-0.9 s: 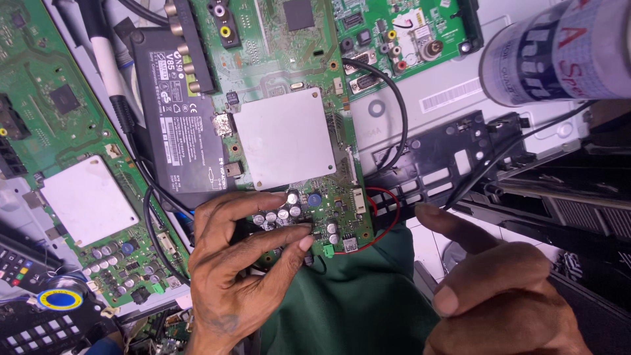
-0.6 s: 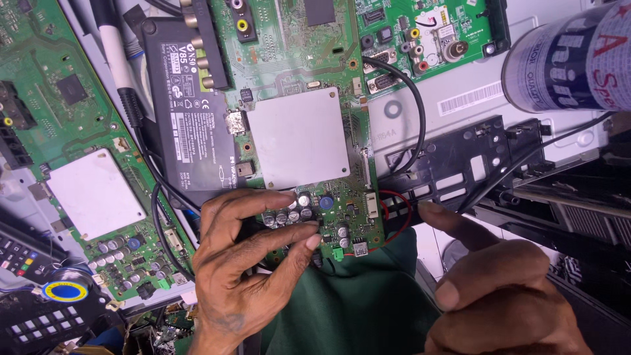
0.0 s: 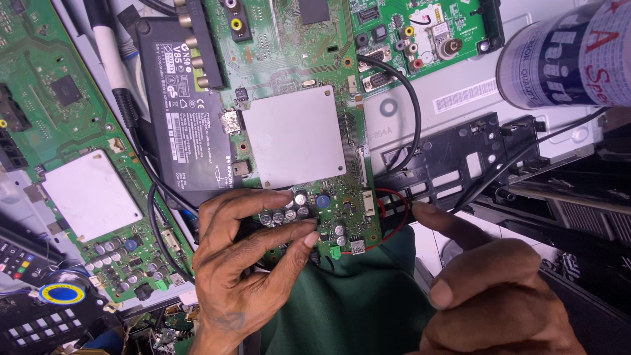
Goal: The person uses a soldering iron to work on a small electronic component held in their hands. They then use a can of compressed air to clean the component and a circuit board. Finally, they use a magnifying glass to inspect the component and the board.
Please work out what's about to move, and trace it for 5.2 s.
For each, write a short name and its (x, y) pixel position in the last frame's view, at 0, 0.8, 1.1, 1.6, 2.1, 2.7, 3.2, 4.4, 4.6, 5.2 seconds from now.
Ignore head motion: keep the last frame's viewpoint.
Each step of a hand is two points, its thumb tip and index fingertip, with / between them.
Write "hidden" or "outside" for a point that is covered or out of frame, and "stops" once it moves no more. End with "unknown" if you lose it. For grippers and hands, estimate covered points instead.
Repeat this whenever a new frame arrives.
left hand: (310, 231)/(308, 223) (308, 234)/(310, 228) (309, 233)/(310, 227) (309, 234)/(309, 227) (310, 233)/(310, 227) (312, 230)/(311, 222) (309, 228)/(310, 221) (306, 240)/(309, 228) (309, 238)/(312, 226) (313, 252)/(311, 242)
right hand: (428, 345)/(438, 258) outside/(455, 328) outside outside outside outside outside (297, 152)/(265, 86) (303, 144)/(268, 93) (341, 260)/(326, 243)

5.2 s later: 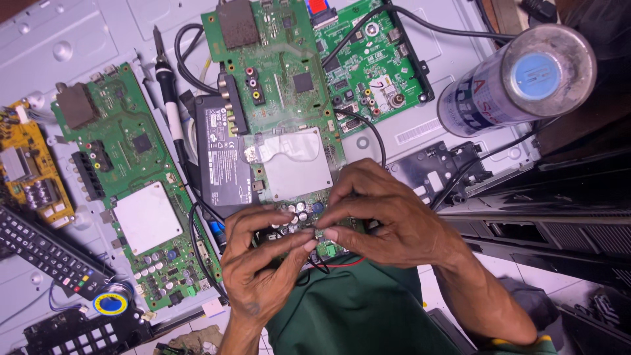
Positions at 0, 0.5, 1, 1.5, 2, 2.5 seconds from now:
left hand: (310, 240)/(308, 231) (321, 243)/(319, 237) (323, 236)/(321, 230) (318, 238)/(316, 227) (317, 242)/(321, 230) (320, 231)/(318, 224)
right hand: (327, 235)/(316, 224) (331, 239)/(323, 234) (328, 234)/(327, 231) (328, 230)/(326, 227) (331, 229)/(329, 228) (338, 223)/(330, 217)

